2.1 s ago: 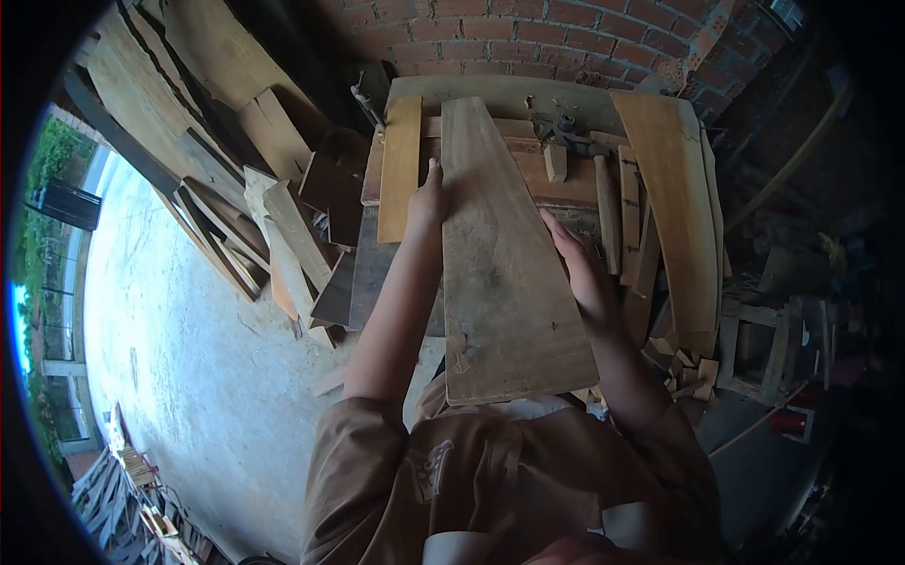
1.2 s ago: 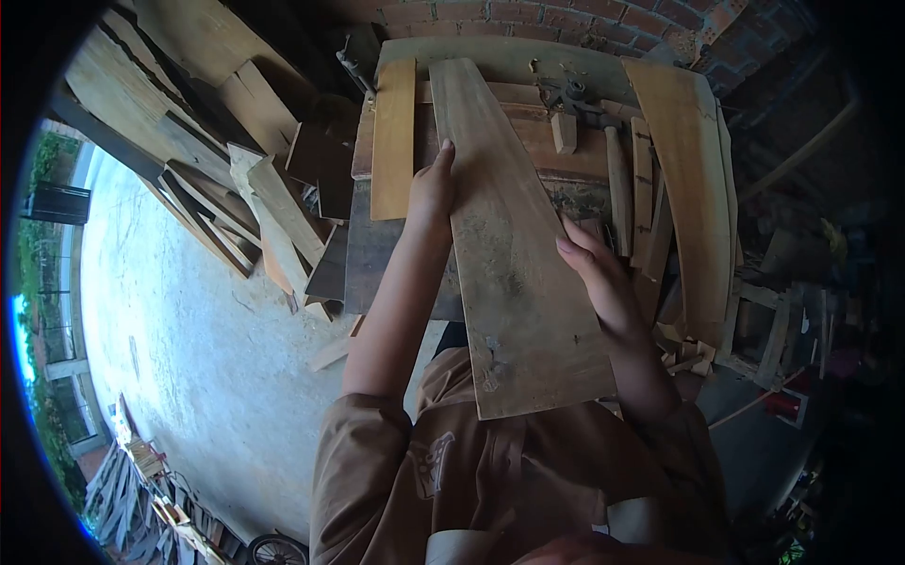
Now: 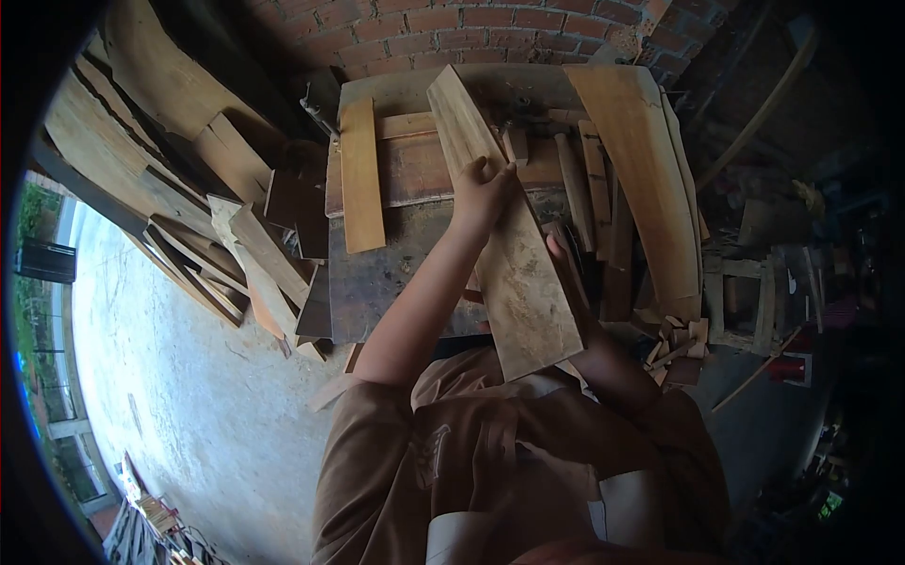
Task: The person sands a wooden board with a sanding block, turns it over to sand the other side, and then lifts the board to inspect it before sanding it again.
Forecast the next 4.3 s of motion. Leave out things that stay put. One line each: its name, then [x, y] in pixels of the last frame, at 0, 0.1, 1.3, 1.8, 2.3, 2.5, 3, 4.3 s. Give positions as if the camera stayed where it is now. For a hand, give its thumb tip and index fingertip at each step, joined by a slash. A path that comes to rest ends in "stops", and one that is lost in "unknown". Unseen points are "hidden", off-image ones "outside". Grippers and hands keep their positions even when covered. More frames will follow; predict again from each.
long pale wooden board: [506, 226] [506, 223] [465, 252] [450, 293] [449, 282] [449, 282] [443, 278] [445, 262]
wooden sanding block with gray sandpaper: [567, 260] [567, 260] [567, 260] [567, 260] [567, 260] [567, 260] [553, 261] [462, 293]
left hand: [508, 168]/[482, 161] [466, 178]/[445, 180] [464, 301]/[461, 298] [444, 347]/[444, 342] [441, 326]/[441, 326] [444, 323]/[442, 329] [433, 316]/[439, 332] [495, 356]/[439, 319]
right hand: [550, 234]/[484, 250] [552, 235]/[486, 239] [502, 325]/[513, 286] [480, 365]/[493, 328] [476, 353]/[487, 322] [478, 347]/[491, 317] [547, 280]/[582, 248] [446, 311]/[456, 269]

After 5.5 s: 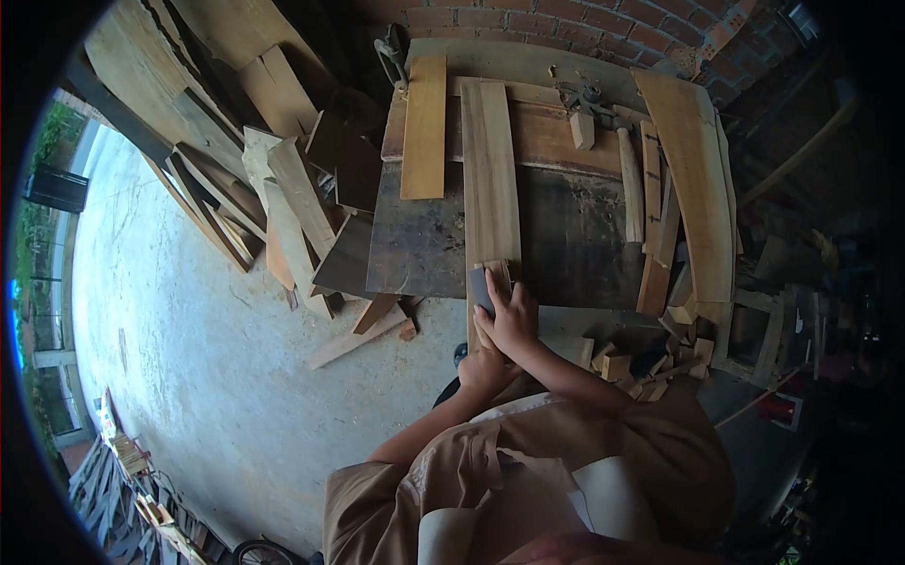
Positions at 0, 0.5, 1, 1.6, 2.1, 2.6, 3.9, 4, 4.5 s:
wooden sanding block with gray sandpaper: [491, 295] [475, 122] [480, 155] [497, 246] [486, 90] [506, 283] [496, 301] [495, 302] [486, 117]
left hand: [526, 364]/[471, 328] [505, 179]/[452, 144] [513, 216]/[457, 178] [526, 319]/[471, 269] [513, 140]/[463, 106] [532, 355]/[481, 310] [523, 374]/[469, 328] [521, 376]/[469, 332] [515, 176]/[462, 136]
right hand: [478, 310]/[491, 272] [460, 133]/[473, 103] [464, 167]/[478, 132] [482, 259]/[497, 219] [473, 99]/[487, 76] [492, 294]/[508, 254] [481, 317]/[498, 278] [481, 319]/[498, 281] [471, 129]/[487, 99]

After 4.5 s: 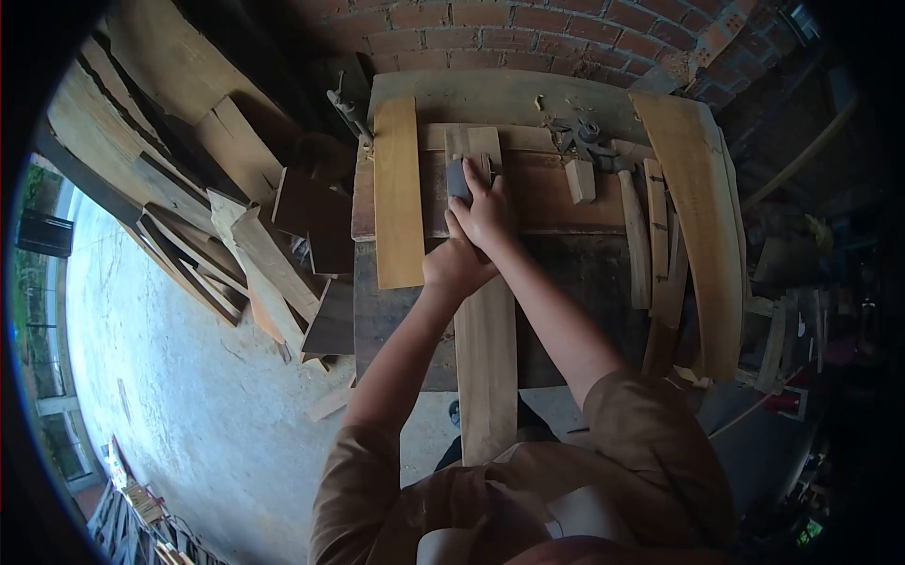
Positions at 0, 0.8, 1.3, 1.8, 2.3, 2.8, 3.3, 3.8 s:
wooden sanding block with gray sandpaper: [468, 185] [471, 382] [450, 155] [475, 297] [492, 270] [485, 147] [508, 367] [494, 116]
left hand: [507, 261]/[442, 212] [509, 446]/[449, 405] [473, 225]/[420, 187] [513, 372]/[448, 319] [525, 351]/[463, 297] [515, 216]/[455, 171] [531, 439]/[478, 390] [517, 178]/[466, 150]
right hand: [452, 201]/[468, 160] [459, 402]/[470, 363] [425, 164]/[447, 126] [461, 313]/[477, 271] [477, 288]/[493, 248] [465, 153]/[484, 122] [493, 384]/[510, 348] [473, 126]/[489, 97]

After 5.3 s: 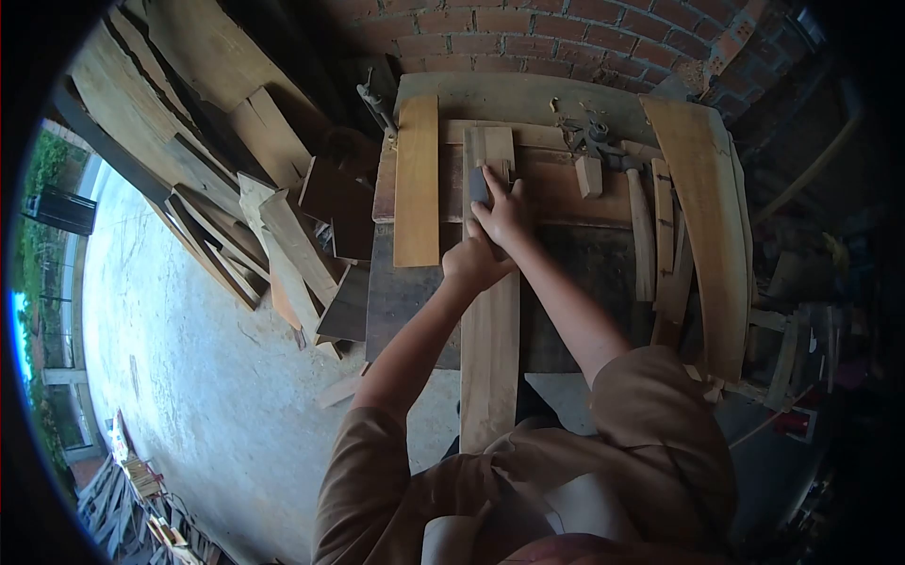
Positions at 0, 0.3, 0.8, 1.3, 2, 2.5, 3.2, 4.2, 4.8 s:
wooden sanding block with gray sandpaper: [488, 192] [488, 369] [465, 143] [481, 357] [482, 139] [501, 352] [499, 119] [504, 203] [492, 233]
left hand: [520, 260]/[466, 222] [517, 434]/[460, 388] [496, 202]/[442, 170] [512, 425]/[457, 384] [517, 190]/[467, 165] [513, 425]/[470, 375] [527, 175]/[475, 146] [522, 282]/[474, 228] [513, 308]/[466, 268]
right hand: [476, 206]/[487, 167] [476, 388]/[486, 349] [452, 156]/[463, 125] [461, 378]/[479, 335] [473, 150]/[484, 114] [484, 368]/[503, 326] [483, 130]/[500, 100] [486, 220]/[507, 179] [476, 250]/[494, 207]

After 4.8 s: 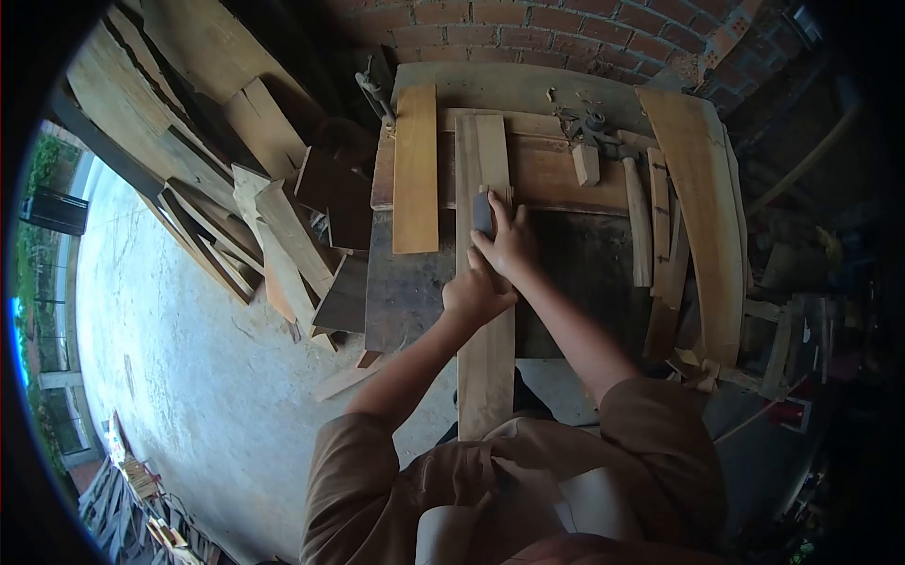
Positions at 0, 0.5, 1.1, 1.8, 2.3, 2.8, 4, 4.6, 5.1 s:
wooden sanding block with gray sandpaper: [492, 219] [485, 259] [472, 188] [473, 288] [462, 138] [495, 351] [495, 351] [497, 126] [496, 211]
left hand: [514, 292]/[466, 253] [515, 333]/[460, 289] [493, 260]/[447, 223] [497, 365]/[447, 317] [491, 198]/[444, 180] [528, 417]/[469, 378] [525, 417]/[473, 385] [519, 185]/[471, 163] [527, 280]/[473, 251]
right hand: [476, 236]/[494, 193] [470, 276]/[482, 233] [452, 203]/[471, 163] [457, 304]/[473, 261] [445, 150]/[462, 116] [478, 366]/[495, 326] [479, 364]/[498, 326] [478, 134]/[499, 107] [481, 222]/[500, 185]

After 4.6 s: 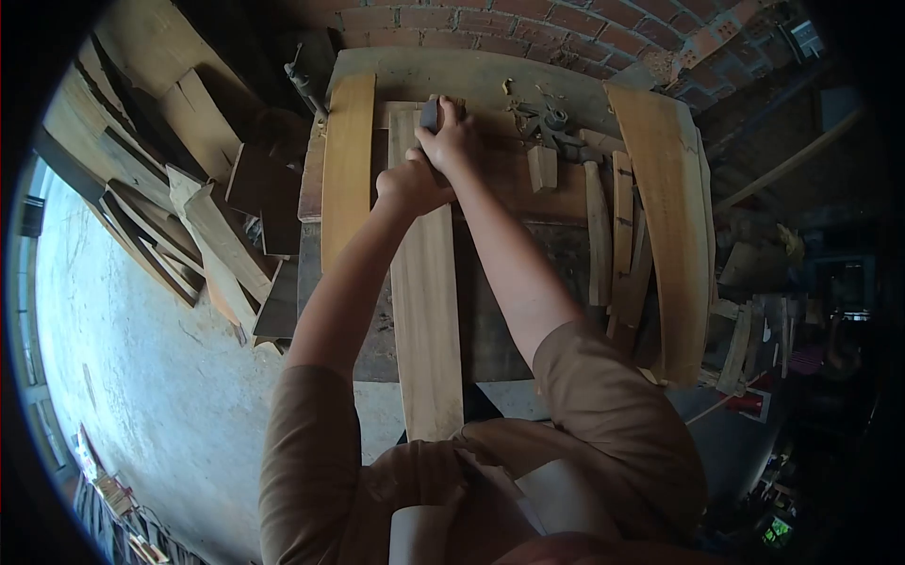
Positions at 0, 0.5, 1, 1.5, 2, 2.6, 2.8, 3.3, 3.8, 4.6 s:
wooden sanding block with gray sandpaper: [441, 124] [435, 227] [438, 372] [414, 139] [411, 252] [400, 263] [398, 155] [410, 237] [424, 368] [439, 158]
left hand: [463, 195]/[409, 168] [470, 306]/[410, 271] [475, 438]/[417, 403] [444, 213]/[387, 178] [445, 334]/[389, 296] [435, 341]/[383, 316] [429, 227]/[366, 199] [442, 313]/[381, 283] [455, 430]/[409, 414] [459, 236]/[409, 202]
right hand: [418, 134]/[446, 101] [417, 239]/[441, 196] [424, 385]/[441, 345] [395, 151]/[421, 115] [392, 267]/[413, 217] [384, 280]/[401, 231] [376, 168]/[401, 127] [390, 248]/[413, 202] [409, 382]/[424, 343] [417, 167]/[446, 130]

